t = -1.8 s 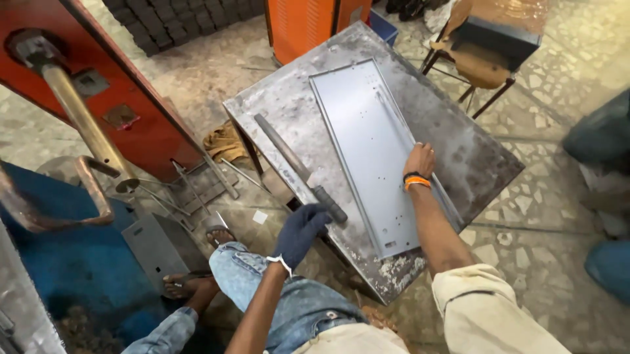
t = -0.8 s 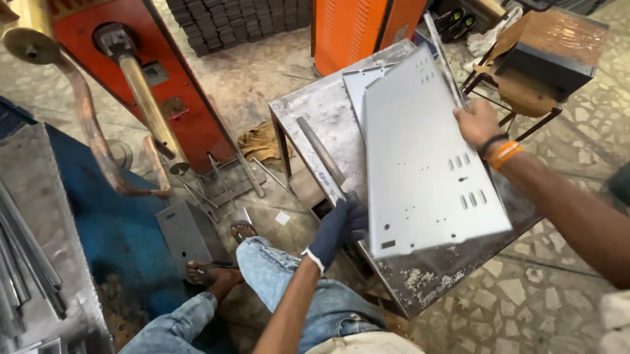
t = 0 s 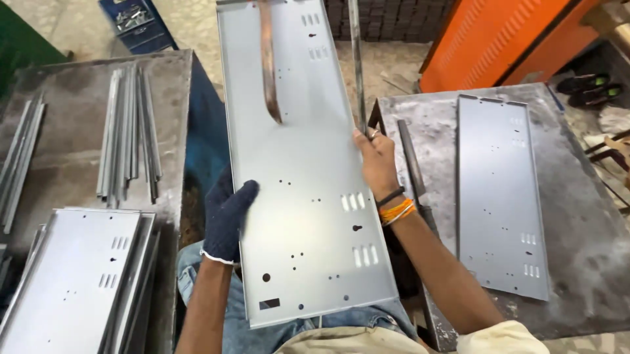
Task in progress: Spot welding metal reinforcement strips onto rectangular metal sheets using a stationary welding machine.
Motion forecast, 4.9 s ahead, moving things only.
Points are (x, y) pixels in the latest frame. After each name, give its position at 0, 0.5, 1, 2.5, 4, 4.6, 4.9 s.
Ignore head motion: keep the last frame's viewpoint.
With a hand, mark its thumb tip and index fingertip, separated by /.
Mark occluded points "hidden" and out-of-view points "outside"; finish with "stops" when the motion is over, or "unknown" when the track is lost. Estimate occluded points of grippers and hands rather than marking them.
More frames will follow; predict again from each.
grey metal sheet with vents: (297, 162) (263, 166) (265, 155) (271, 150) (278, 156) (263, 153) (261, 155)
long metal guide bar: (361, 113) (413, 111) (257, 108) (303, 95) (275, 90) (265, 87) (257, 92)
thin metal reinforcement strip: hidden hidden hidden hidden (160, 164) (257, 95) (245, 99)
left hand: (255, 185)/(249, 160) (205, 168)/(196, 149) (172, 164)/(155, 114) (178, 187)/(144, 172) (23, 204)/(20, 204) (158, 119)/(132, 111) (107, 130)/(110, 122)
right hand: (356, 131)/(351, 143) (412, 111)/(416, 103) (276, 102)/(285, 92) (312, 102)/(319, 95) (280, 88)/(286, 81) (278, 94)/(280, 83) (284, 92)/(282, 86)

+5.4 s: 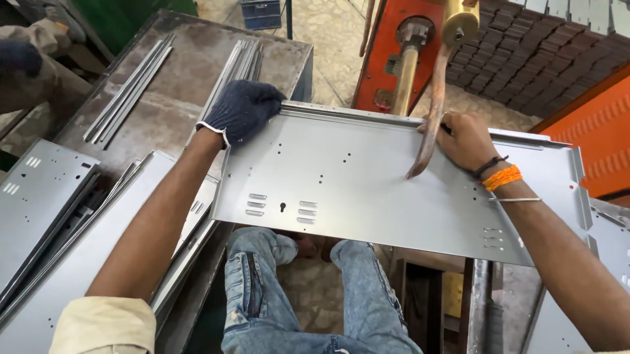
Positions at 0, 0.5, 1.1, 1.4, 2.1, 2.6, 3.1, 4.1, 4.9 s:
grey metal sheet with vents: (394, 182) (393, 182) (396, 183) (394, 183) (390, 217) (407, 228) (468, 242) (531, 260) (366, 226)
long metal guide bar: (413, 122) (412, 122) (418, 122) (415, 123) (416, 149) (433, 163) (485, 173) (534, 187) (398, 159)
thin metal reinforcement strip: (399, 125) (398, 125) (407, 125) (407, 126) (404, 152) (421, 165) (472, 175) (536, 193) (391, 163)
left hand: (276, 106)/(281, 100) (277, 104)/(281, 99) (281, 110)/(297, 98) (278, 112)/(283, 103) (286, 138)/(280, 128) (304, 144)/(297, 133) (348, 154)/(344, 143) (405, 130)/(417, 127) (280, 147)/(268, 145)
right hand: (430, 128)/(428, 129) (425, 130)/(423, 123) (420, 131)/(426, 128) (434, 129)/(443, 132) (433, 163)/(449, 165) (450, 174)/(462, 176) (486, 187)/(526, 197) (555, 198)/(595, 207) (477, 176)/(484, 178)

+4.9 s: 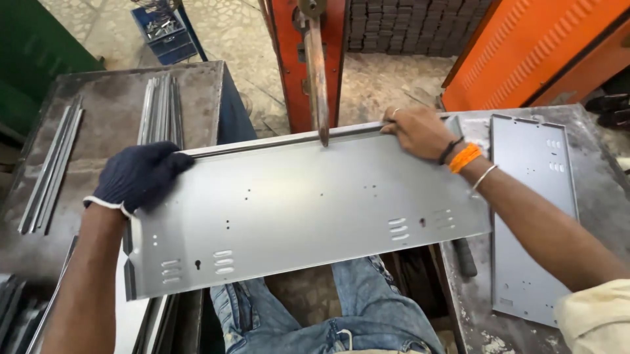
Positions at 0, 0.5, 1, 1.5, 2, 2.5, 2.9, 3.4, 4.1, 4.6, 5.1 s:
grey metal sheet with vents: (305, 206) (265, 212) (276, 216) (210, 233) (213, 235) (248, 264) (286, 285) (274, 298) outside (326, 248) (326, 248)
long metal guide bar: (310, 136) (266, 146) (271, 147) (210, 163) (213, 168) (241, 200) (291, 224) (293, 232) (392, 233) (331, 249) (478, 235)
thin metal reinforcement strip: (305, 142) (261, 152) (269, 153) (205, 170) (209, 174) (236, 206) (273, 234) (275, 240) hidden hidden hidden
left hand: (194, 164)/(184, 166) (301, 145)/(294, 143) (306, 153)/(296, 148) (254, 163)/(240, 161) (255, 173)/(241, 170) (279, 194)/(262, 196) (302, 229)/(295, 221) (306, 247)/(305, 220) (125, 255)/(127, 243) (211, 249)/(210, 235) (442, 250)/(439, 229)
right hand: (386, 126)/(393, 125) (347, 132)/(357, 133) (356, 141)/(350, 134) (348, 136)/(334, 128) (357, 141)/(340, 117) (355, 178)/(345, 158) (365, 226)/(369, 197) (312, 248)/(313, 224) (407, 244)/(412, 241) (343, 259)/(352, 255) (470, 242)/(469, 252)

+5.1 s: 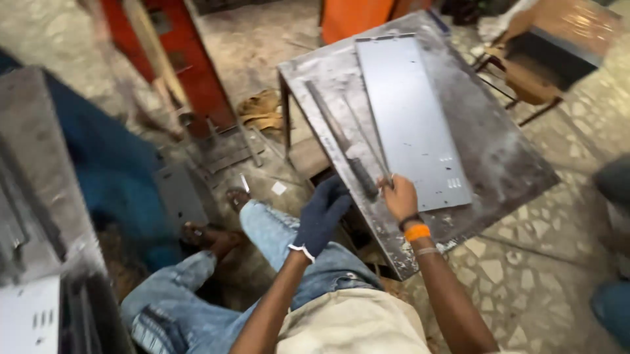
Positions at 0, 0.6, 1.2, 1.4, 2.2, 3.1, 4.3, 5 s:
grey metal sheet with vents: (411, 123) (408, 128) (369, 147) (314, 133) (179, 161) (209, 160) (229, 156) (223, 159)
long metal guide bar: (384, 169) (400, 160) (440, 147) (388, 136) (319, 93) (141, 96) (213, 85) (208, 86)
left hand: (345, 199)/(340, 180) (362, 207)/(360, 197) (333, 188)/(335, 165) (280, 199)/(275, 171) (64, 251)/(43, 225) (31, 173)/(17, 151) (92, 210)/(57, 215) (89, 213)/(87, 219)
right hand: (380, 179)/(382, 188) (389, 164)/(400, 161) (435, 147)/(430, 155) (376, 139)/(367, 134) (326, 91)/(331, 93) (176, 86)/(184, 73) (227, 95)/(239, 88) (226, 94)/(235, 86)

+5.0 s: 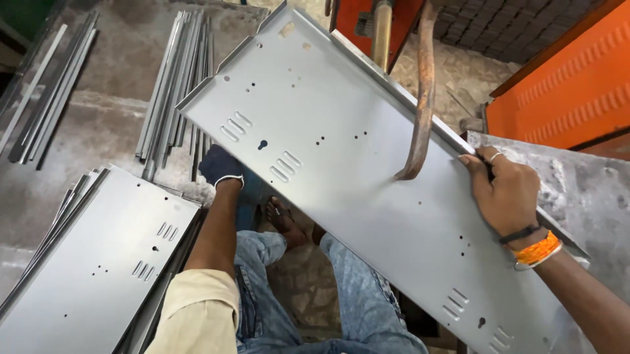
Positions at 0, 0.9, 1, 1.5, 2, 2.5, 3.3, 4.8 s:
grey metal sheet with vents: (384, 192) (395, 191) (400, 192) (400, 186) (405, 198) (409, 201) (411, 198) (415, 243)
long metal guide bar: (448, 138) (446, 128) (443, 123) (427, 113) (434, 122) (439, 127) (426, 122) (441, 161)
thin metal reinforcement strip: hidden hidden (150, 67) (251, 195) (412, 127) (418, 130) (413, 127) (426, 166)
left hand: (227, 153)/(222, 156) (202, 165)/(199, 156) (157, 200)/(155, 193) (90, 249)/(87, 234) (320, 134)/(310, 122) (300, 117)/(285, 108) (249, 113)/(253, 93) (266, 155)/(271, 148)
right hand: (465, 157)/(476, 153) (461, 138)/(466, 133) (467, 135)/(467, 129) (444, 122)/(448, 115) (442, 110)/(456, 118) (455, 131)/(450, 122) (440, 128)/(440, 115) (452, 168)/(467, 173)

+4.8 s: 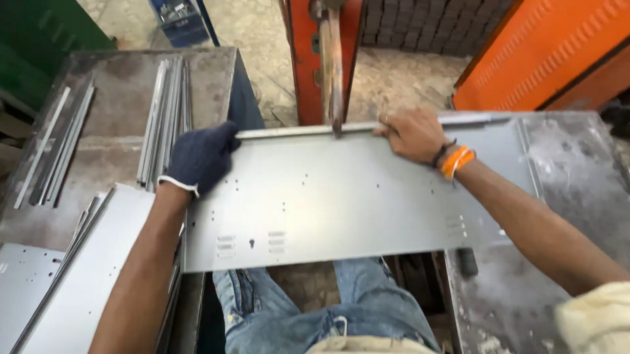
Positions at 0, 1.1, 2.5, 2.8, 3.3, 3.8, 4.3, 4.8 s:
grey metal sheet with vents: (359, 195) (433, 195) (372, 196) (325, 203) (288, 202) (291, 201) (260, 214) (225, 228)
long metal guide bar: (364, 126) (421, 129) (380, 128) (334, 132) (293, 136) (290, 130) (265, 141) (236, 153)
thin metal reinforcement strip: (354, 132) (416, 135) (375, 133) (329, 137) (287, 142) (288, 136) (259, 146) (231, 158)
left hand: (229, 144)/(232, 138) (300, 146)/(298, 141) (259, 146)/(252, 133) (207, 154)/(198, 142) (321, 142)/(316, 130) (316, 142)/(312, 138) (287, 143)/(278, 142) (255, 157)/(244, 155)
right hand: (377, 130)/(392, 133) (427, 138)/(458, 139) (401, 135)/(411, 125) (400, 129)/(410, 128) (364, 133)/(382, 138) (371, 139)/(369, 138) (372, 131)/(374, 123) (369, 131)/(358, 128)

